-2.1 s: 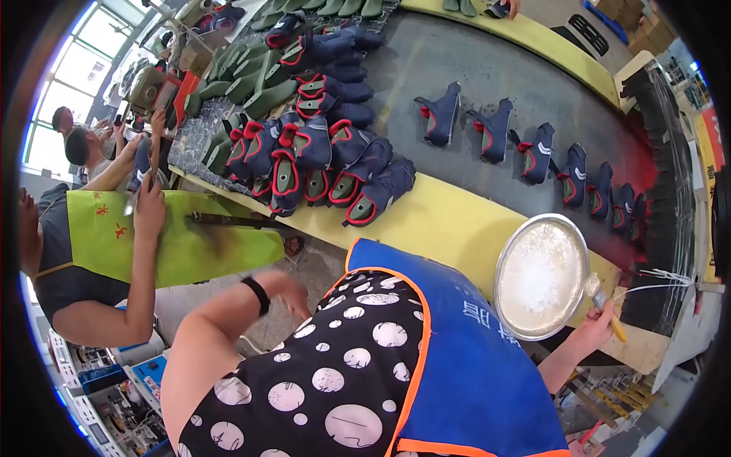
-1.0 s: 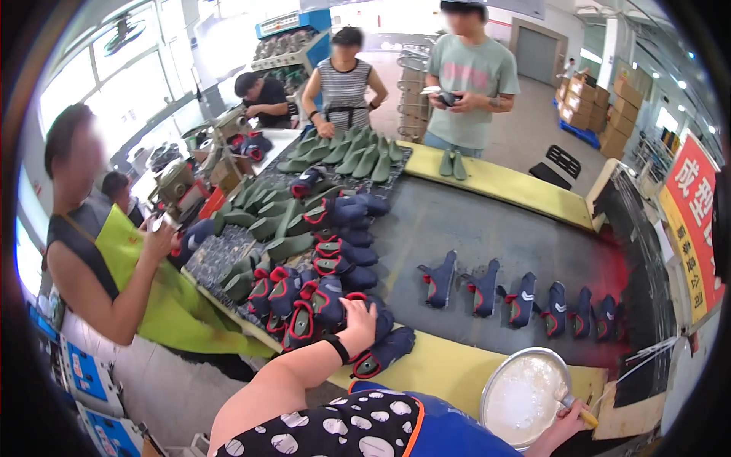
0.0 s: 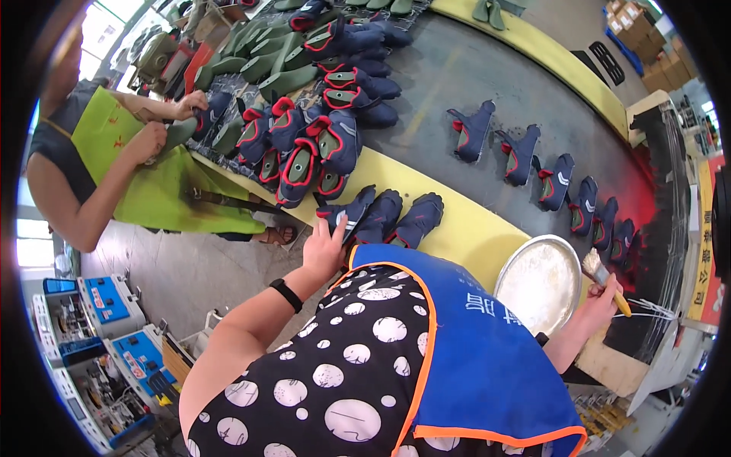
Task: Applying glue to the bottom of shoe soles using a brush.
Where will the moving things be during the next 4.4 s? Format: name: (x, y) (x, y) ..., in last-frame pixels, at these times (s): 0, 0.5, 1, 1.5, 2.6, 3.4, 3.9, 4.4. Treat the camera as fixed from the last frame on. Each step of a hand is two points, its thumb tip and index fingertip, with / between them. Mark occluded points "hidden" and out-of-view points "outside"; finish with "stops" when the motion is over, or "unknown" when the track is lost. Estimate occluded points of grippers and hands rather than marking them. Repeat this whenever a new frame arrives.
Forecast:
yellow-handled glue brush: (609, 286) (601, 298) (594, 320) (593, 282) (578, 338) (579, 320) (553, 320) (534, 293)
navy shoe with white stripes: (418, 221) (418, 221) (418, 221) (418, 221) (418, 221) (418, 221) (446, 218) (449, 197)
navy shoe with red trim and white stripes: (339, 139) (350, 119) (364, 137) (345, 177) (336, 184) stops
navy shoe with red trim and strap: (368, 114) (368, 114) (368, 114) (368, 114) (382, 115) (394, 125) stops
navy shoe with red trim and strap: (363, 86) (363, 86) (363, 86) (363, 86) (382, 88) (398, 101) stops
left hand: (342, 245)/(345, 214) (388, 169)/(385, 128) (372, 143)/(369, 123) (317, 211)/(323, 197) (368, 123)/(374, 102) (410, 238)/(397, 209) (438, 228)/(429, 186) (445, 205)/(451, 198)
right hand: (615, 276)/(610, 281) (607, 290)/(603, 294) (601, 312)/(595, 317) (600, 275)/(598, 280) (587, 334)/(582, 338) (587, 315)/(584, 318) (553, 312)/(551, 314) (527, 289)/(531, 293)

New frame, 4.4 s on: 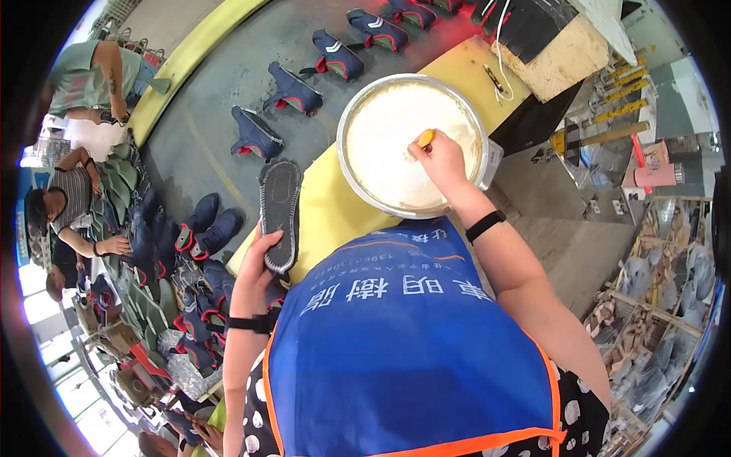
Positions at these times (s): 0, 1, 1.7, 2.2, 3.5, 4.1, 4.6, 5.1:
yellow-handled glue brush: (424, 142) (438, 147) (427, 134) (397, 156) (364, 113) (390, 85) (396, 82) (419, 83)
navy shoe with white stripes: (280, 214) (360, 209) (338, 205) (332, 192) (298, 189) (305, 187) (301, 188) (266, 189)
left hand: (277, 231)/(279, 214) (342, 221)/(353, 199) (321, 232)/(325, 191) (327, 226)/(314, 177) (305, 224)/(283, 183) (309, 213)/(291, 178) (307, 214)/(287, 181) (285, 208)/(249, 189)
right hand: (414, 149)/(422, 145) (425, 156)/(428, 146) (409, 133)/(419, 139) (383, 149)/(398, 159) (354, 111)/(362, 110) (382, 74)/(389, 81) (387, 71)/(383, 61) (409, 72)/(411, 63)

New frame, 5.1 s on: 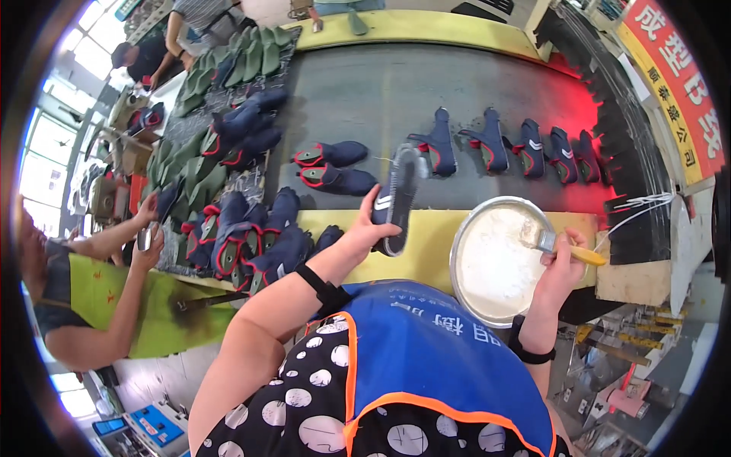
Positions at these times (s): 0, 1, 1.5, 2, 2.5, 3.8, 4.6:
yellow-handled glue brush: (562, 246) hidden hidden hidden (574, 259) (566, 317) (550, 308)
navy shoe with white stripes: (396, 201) (423, 138) stops
navy shoe with red trim and strap: (338, 179) (338, 179) (348, 178) (338, 143) (395, 231) (421, 246) (420, 239)
navy shoe with red trim and strap: (331, 153) (331, 153) (340, 149) (325, 130) (371, 232) (406, 228) (406, 228)
left hand: (400, 230)/(380, 185) (360, 194)/(361, 155) (359, 190)/(364, 165) (352, 149)/(342, 149) (400, 218)/(398, 222) (403, 281)/(409, 237) (386, 259)/(386, 224)
right hand: (564, 235)/(569, 229) (549, 195)/(551, 198) (552, 196)/(552, 198) (545, 198)/(553, 190) (574, 249)/(575, 244) (573, 309)/(575, 306) (549, 298)/(549, 296)

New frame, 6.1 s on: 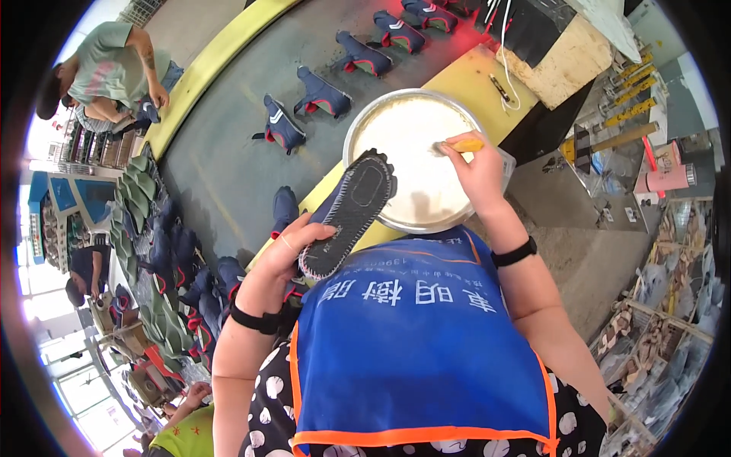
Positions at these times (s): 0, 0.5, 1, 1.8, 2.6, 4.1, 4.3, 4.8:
yellow-handled glue brush: (457, 146) (429, 170) (422, 157) (426, 158) (466, 151) (449, 152) (433, 156) (446, 155)
navy shoe with red trim and strap: (348, 215) (356, 222) (350, 228) (339, 206) (257, 162) (266, 134) stops
navy shoe with red trim and strap: (284, 210) (284, 210) (284, 210) (284, 210) (284, 210) (294, 225) (299, 229) (332, 228)
left hand: (326, 226)/(338, 217) (325, 225)/(346, 232) (326, 241)/(336, 216) (327, 237)/(321, 201) (269, 170)/(273, 174) (325, 242)/(279, 230) (312, 233)/(286, 223) (321, 232)/(330, 203)
right hand: (445, 149)/(451, 144) (414, 179)/(416, 170) (409, 154)/(418, 159) (409, 151)/(423, 161) (460, 143)/(464, 151) (437, 153)/(445, 151) (425, 160)/(435, 157) (436, 159)/(441, 150)

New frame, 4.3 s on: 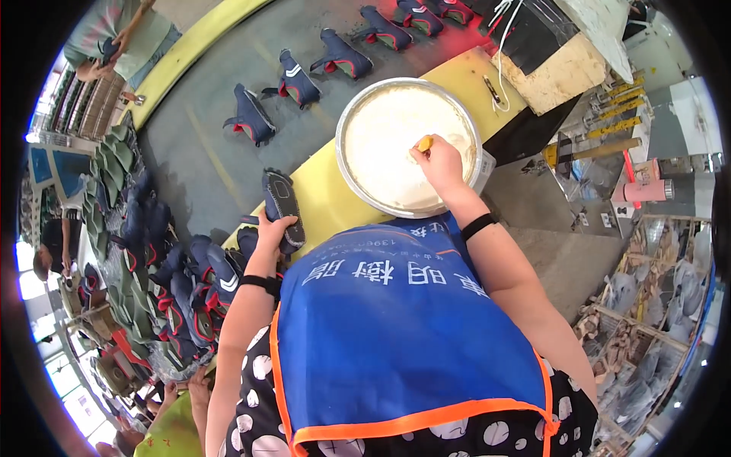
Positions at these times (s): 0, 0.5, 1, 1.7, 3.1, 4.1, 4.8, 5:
yellow-handled glue brush: (423, 146) (441, 144) (438, 164) (430, 146) (412, 123) (446, 124) (384, 102) (393, 111)
navy shoe with red trim and strap: (282, 209) (332, 200) (363, 202) (347, 195) (328, 194) (232, 146) (245, 128) (245, 128)
left hand: (292, 216)/(265, 204) (313, 209)/(321, 182) (339, 202)/(356, 191) (325, 214)/(329, 170) (311, 211)/(323, 170) (245, 147)/(219, 150) (154, 244)/(149, 241) (161, 268)/(155, 255)
right hand: (415, 149)/(424, 148) (431, 147)/(437, 139) (428, 168)/(430, 160) (418, 138)/(428, 148) (389, 117)/(402, 123) (440, 114)/(446, 120) (381, 92)/(384, 98) (387, 103)/(394, 108)

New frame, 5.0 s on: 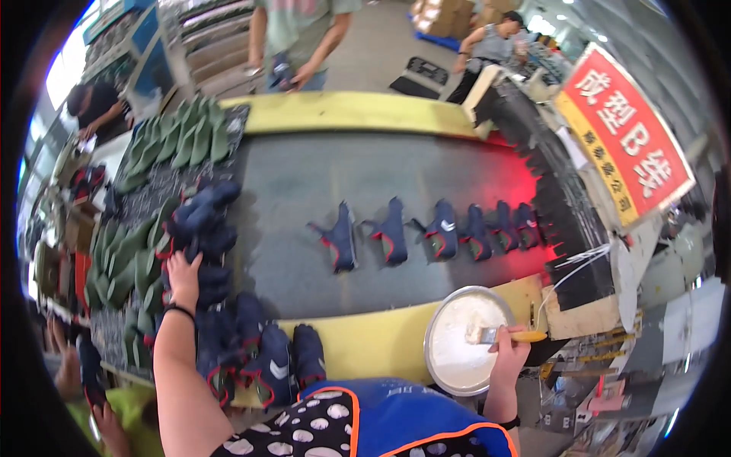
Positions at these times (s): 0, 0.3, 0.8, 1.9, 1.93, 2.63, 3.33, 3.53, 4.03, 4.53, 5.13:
yellow-handled glue brush: (504, 335) (502, 348) (511, 349) (497, 377) (494, 379) (499, 362) (502, 368) (493, 384) (527, 351) (509, 364) (479, 347)
navy shoe with red collar: (206, 276) (213, 271) (340, 345) (500, 393) (502, 393) (504, 398) (511, 393) (511, 388) (506, 401) (494, 386) (444, 354)
left hand: (191, 270)/(195, 255) (203, 283)/(203, 250) (273, 300)/(313, 291) (438, 367)/(435, 355) (440, 367)/(437, 357) (436, 371)/(432, 359) (439, 376)/(444, 338) (444, 376)/(451, 334) (435, 385)/(448, 349) (431, 370)/(438, 333) (406, 348)/(411, 320)
right hand: (504, 328)/(505, 333) (498, 341)/(502, 346) (518, 342)/(514, 344) (490, 379)/(495, 376) (488, 380)/(493, 377) (492, 364)/(496, 363) (499, 362)/(499, 368) (495, 373)/(494, 378) (519, 345)/(522, 350) (506, 358)/(508, 365) (473, 342)/(478, 345)

